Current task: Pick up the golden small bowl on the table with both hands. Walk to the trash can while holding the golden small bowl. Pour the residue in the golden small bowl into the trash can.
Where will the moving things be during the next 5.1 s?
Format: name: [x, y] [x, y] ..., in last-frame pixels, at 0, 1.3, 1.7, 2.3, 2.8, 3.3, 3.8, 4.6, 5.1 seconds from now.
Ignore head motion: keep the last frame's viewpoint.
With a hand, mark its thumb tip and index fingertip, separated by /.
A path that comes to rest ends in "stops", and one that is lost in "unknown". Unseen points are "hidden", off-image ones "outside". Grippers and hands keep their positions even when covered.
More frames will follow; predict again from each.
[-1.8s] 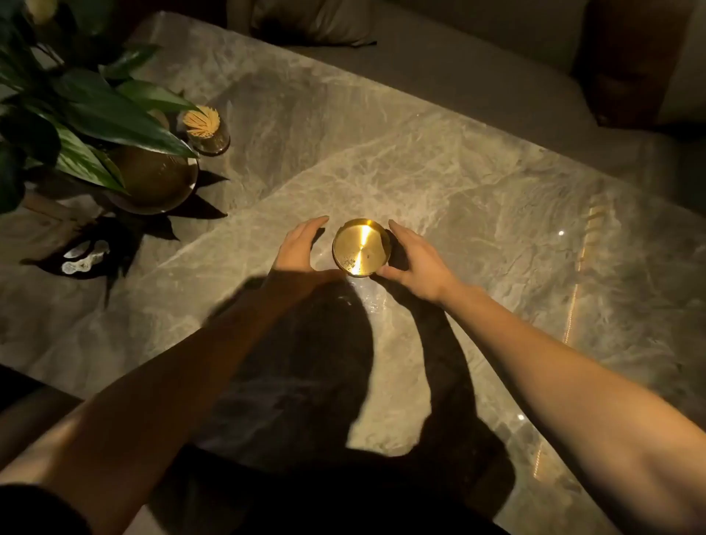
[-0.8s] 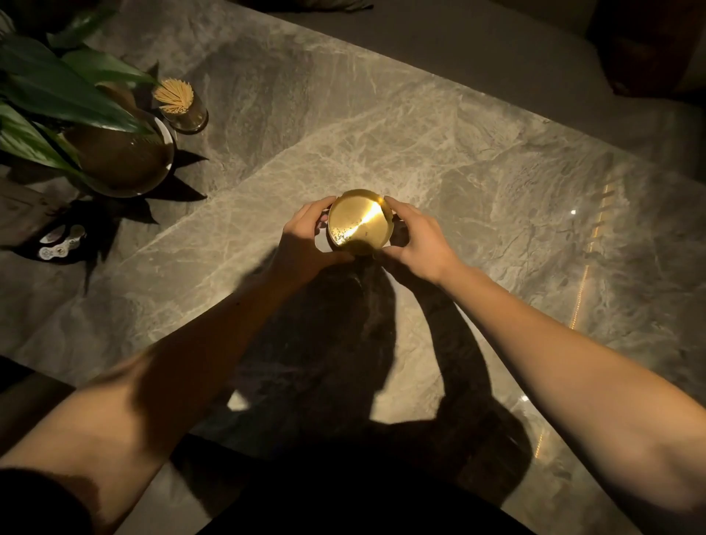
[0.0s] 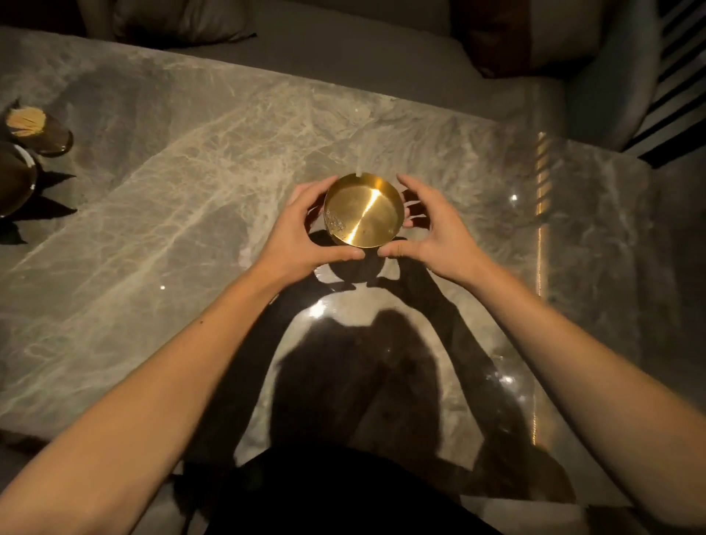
small golden bowl: [363, 211] [670, 280] outside outside outside [693, 338] [616, 342] [563, 339] [557, 341]
left hand: [363, 256]/[341, 182] [672, 328]/[646, 244] outside outside outside [702, 351]/[681, 330] [618, 347]/[603, 338] [562, 336]/[551, 338] [556, 332]/[544, 338]
right hand: [377, 254]/[394, 183] [693, 328]/outside outside outside outside outside/[697, 334] [632, 350]/[620, 343] [570, 338]/[572, 341] [567, 342]/[563, 342]

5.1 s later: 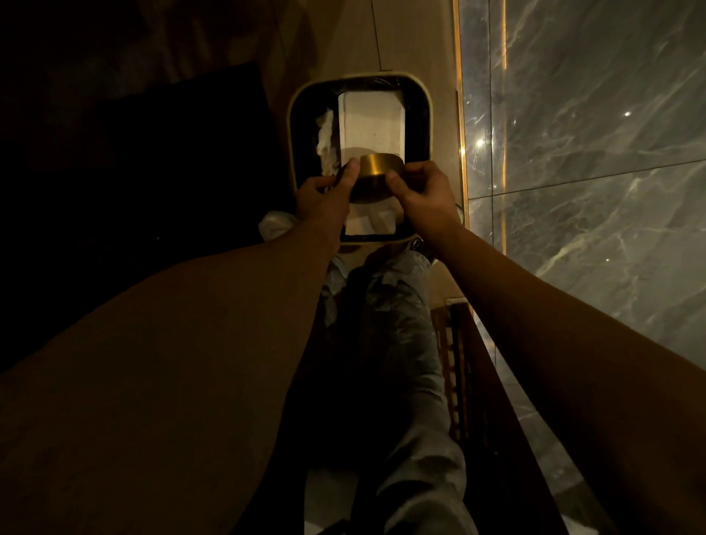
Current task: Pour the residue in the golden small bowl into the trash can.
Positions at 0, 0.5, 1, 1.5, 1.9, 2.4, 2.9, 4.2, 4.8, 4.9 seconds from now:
small golden bowl: [373, 178] [373, 169] [377, 162] [384, 170] [389, 176] [373, 181] [377, 192] [375, 173] [377, 178] [372, 184]
left hand: [354, 163]/[344, 181] [360, 184]/[343, 164] [395, 203]/[341, 142] [399, 213]/[356, 143] [409, 217]/[368, 144] [405, 212]/[371, 155] [404, 220]/[371, 162] [401, 205]/[373, 158] [402, 223]/[374, 161] [402, 223]/[372, 155]
right hand: [389, 175]/[400, 170] [395, 184]/[396, 159] [404, 171]/[399, 152] [413, 168]/[408, 149] [416, 169]/[419, 143] [386, 174]/[381, 122] [384, 200]/[378, 157] [375, 175]/[370, 123] [383, 196]/[376, 148] [384, 202]/[376, 160]

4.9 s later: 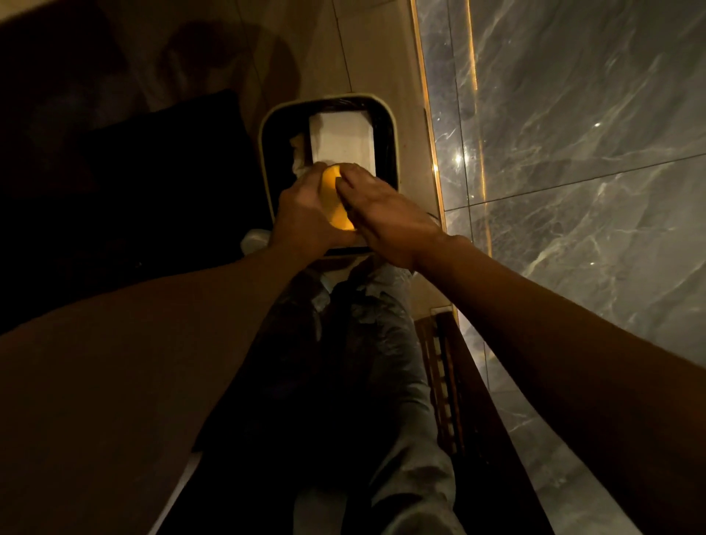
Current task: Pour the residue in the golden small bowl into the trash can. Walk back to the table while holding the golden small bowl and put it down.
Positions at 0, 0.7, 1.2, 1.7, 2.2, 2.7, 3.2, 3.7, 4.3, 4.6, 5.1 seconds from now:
small golden bowl: [341, 197] [388, 182] [438, 109] hidden hidden hidden hidden hidden outside outside outside
left hand: [371, 233]/[339, 171] [389, 161]/[382, 170] [384, 61]/[375, 36] unknown
right hand: [353, 214]/[343, 175] [420, 151]/[402, 152] [546, 98]/[538, 43] unknown

